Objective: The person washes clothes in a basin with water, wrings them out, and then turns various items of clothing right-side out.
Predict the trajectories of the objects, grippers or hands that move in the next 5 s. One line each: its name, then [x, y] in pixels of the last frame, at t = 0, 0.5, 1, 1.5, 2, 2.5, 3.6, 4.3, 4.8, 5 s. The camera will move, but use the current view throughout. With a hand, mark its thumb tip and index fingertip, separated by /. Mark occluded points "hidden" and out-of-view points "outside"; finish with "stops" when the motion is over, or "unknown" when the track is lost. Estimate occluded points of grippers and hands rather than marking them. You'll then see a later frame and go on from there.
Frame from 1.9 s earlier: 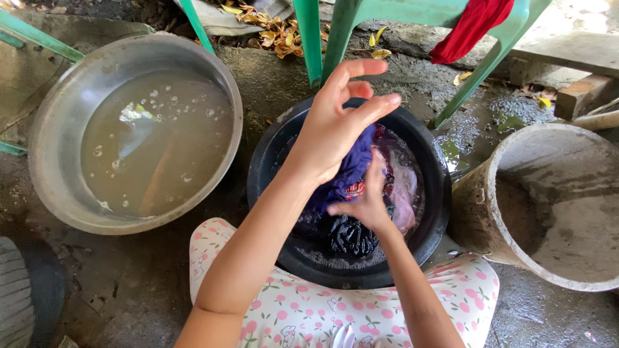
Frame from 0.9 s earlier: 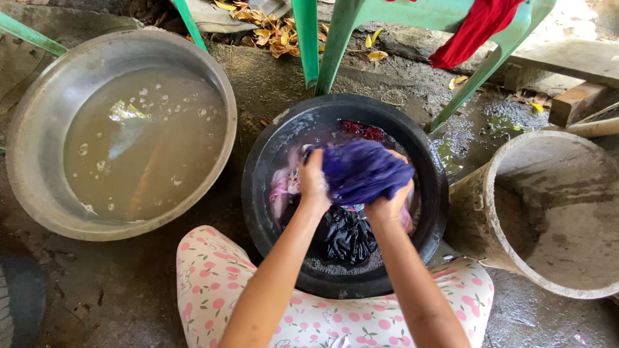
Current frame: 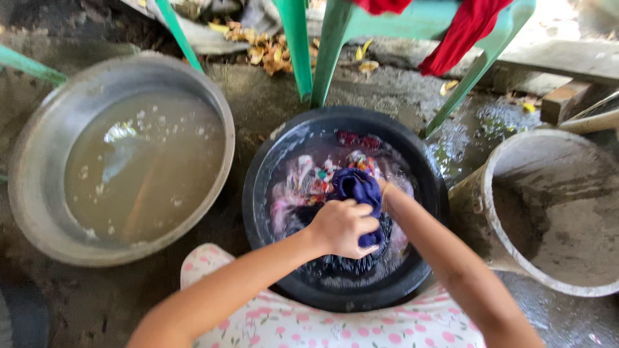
navy blue garment: [358, 193] [374, 76] outside hidden hidden hidden hidden outside stops
multicolored floral garment: [324, 174] [324, 174] [324, 174] [343, 166] [349, 171] [320, 175] [366, 179] outside hidden hidden
left hand: [373, 247]/[367, 231] outside/[357, 2] outside [335, 200]/[324, 184] [341, 186]/[348, 183] [294, 168]/[320, 169] [354, 175]/[356, 178] outside [319, 86]/[325, 92] [316, 188]/[307, 171]
right hand: [349, 178]/[338, 182] [326, 226]/[333, 189] [331, 229]/[329, 185] [344, 201]/[342, 186] [341, 203]/[365, 176] [312, 182]/[332, 148] [354, 168]/[344, 170] [330, 208]/[342, 179] [331, 229]/[332, 194] [331, 231]/[331, 195]

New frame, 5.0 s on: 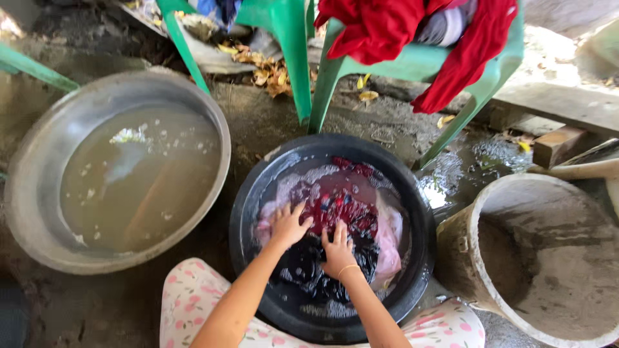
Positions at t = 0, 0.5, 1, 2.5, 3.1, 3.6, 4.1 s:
maroon garment: [340, 201] [340, 201] [311, 201] [330, 61] outside outside outside
left hand: [310, 220]/[303, 201] [312, 216]/[306, 217] [324, 217]/[319, 225] [299, 154]/[326, 159] [324, 108]/[319, 110] outside [367, 92]/[388, 87]
right hand: [322, 265]/[325, 228] [331, 253]/[346, 225] [324, 266]/[354, 224] [390, 183]/[367, 174] [422, 202]/[401, 189] outside/[314, 13] [336, 72]/[302, 75]

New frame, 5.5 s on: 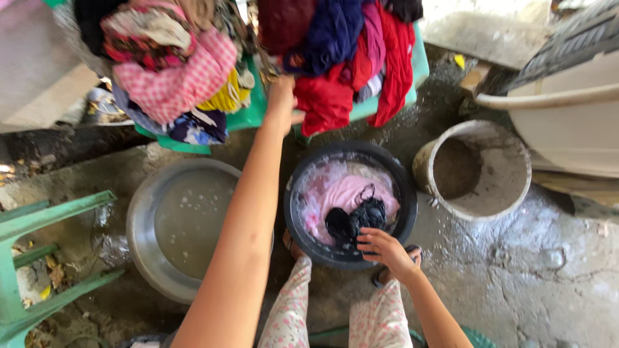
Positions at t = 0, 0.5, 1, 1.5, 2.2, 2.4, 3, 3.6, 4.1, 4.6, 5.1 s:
pale pink garment: [352, 191] [352, 191] [352, 191] [358, 192] [330, 236] [338, 247] [355, 270] [348, 222] outside hidden hidden
pink and white garment: [313, 208] [313, 208] [313, 208] [313, 208] [313, 208] [313, 208] [313, 208] [313, 208] [313, 208] [313, 208] [334, 212]
left hand: [292, 76]/[293, 77] [321, 217]/[312, 212] [338, 218]/[332, 214] [361, 244]/[359, 247] [318, 216]/[321, 216] [332, 215]/[336, 217] [394, 308]/[393, 286] [386, 260]/[373, 251] outside [333, 207]/[330, 211] [339, 213]/[334, 216]
right hand: [372, 236]/[362, 231] [360, 240]/[356, 238] [367, 251]/[373, 237] [360, 255]/[374, 225] [324, 245]/[332, 230] [351, 248]/[368, 239] [344, 230]/[334, 225] [341, 194]/[331, 202] [398, 182]/[384, 176] [378, 236]/[372, 233] [368, 259]/[364, 256]

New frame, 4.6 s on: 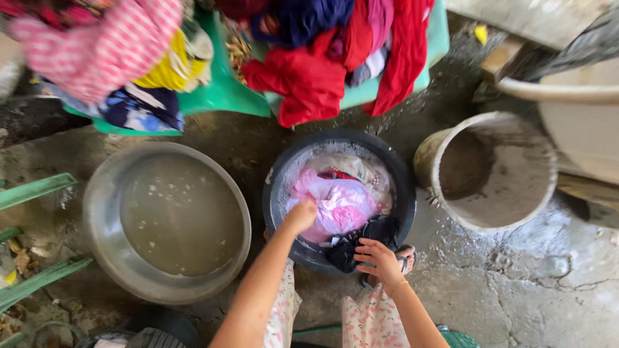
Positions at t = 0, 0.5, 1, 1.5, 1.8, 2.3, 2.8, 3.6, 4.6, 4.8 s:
pink and white garment: [337, 203] [324, 200] [333, 232] [318, 261] [307, 250] [367, 264] [344, 283] [393, 347] [335, 309] [336, 304]
left hand: [318, 207]/[315, 211] [328, 208]/[323, 210] [339, 264]/[333, 269] [303, 338]/[301, 341] [263, 235]/[272, 235] [315, 237]/[333, 233] [280, 250]/[314, 247] outside outside outside
right hand: [371, 248]/[363, 242] [359, 262]/[355, 258] [336, 257]/[358, 226] [326, 231]/[335, 227] [316, 253]/[332, 244] [383, 262]/[390, 248] [351, 288]/[371, 261] [389, 309]/[382, 281] [310, 290]/[305, 277] [320, 279]/[313, 271]

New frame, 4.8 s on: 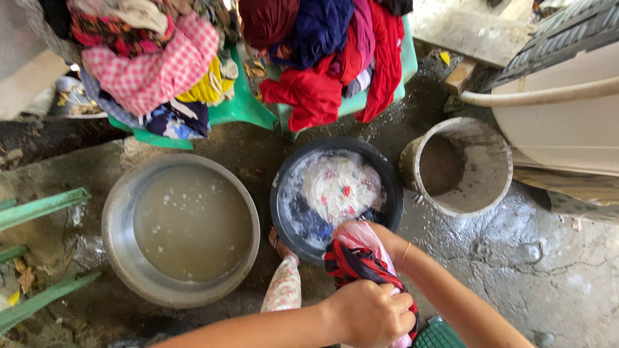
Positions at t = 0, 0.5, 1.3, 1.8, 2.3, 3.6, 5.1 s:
pink and white garment: [366, 256] [379, 77] hidden hidden hidden [320, 5] [320, 5]
black garment: [359, 236] [359, 236] [359, 236] [359, 236] [352, 227] [370, 223] hidden
left hand: [399, 338]/[393, 320] [300, 51]/[312, 38] [324, 227]/[323, 231] [343, 259]/[335, 245] [351, 238]/[350, 237] [382, 217]/[372, 215] [313, 203]/[314, 195]
right hand: [347, 246]/[339, 242] [475, 82]/[454, 104] [358, 234]/[364, 229] [355, 260]/[358, 234] [351, 229]/[353, 220] [364, 206]/[358, 210] [351, 189]/[344, 178]

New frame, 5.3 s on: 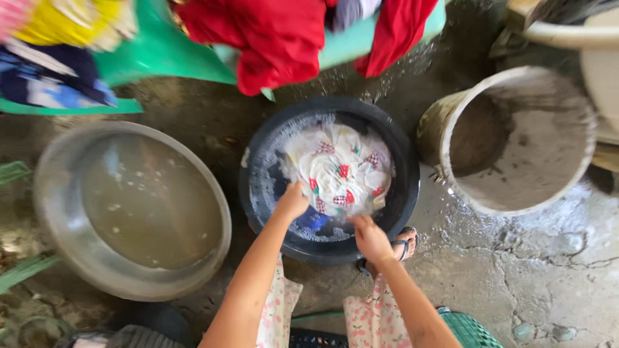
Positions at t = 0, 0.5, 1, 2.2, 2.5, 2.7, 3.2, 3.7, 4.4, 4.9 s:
white strawberry-print garment: [337, 170] [350, 168] [389, 325] outside outside [333, 286] [329, 251] outside outside hidden
left hand: [307, 193]/[301, 178] [340, 198]/[345, 205] outside outside outside outside outside/[355, 337] unknown
right hand: [357, 227]/[350, 216] [362, 250]/[371, 227] [348, 219]/[384, 196] [439, 285]/[421, 269] [347, 269]/[333, 264] [320, 225]/[315, 217] [326, 194]/[328, 189] unknown

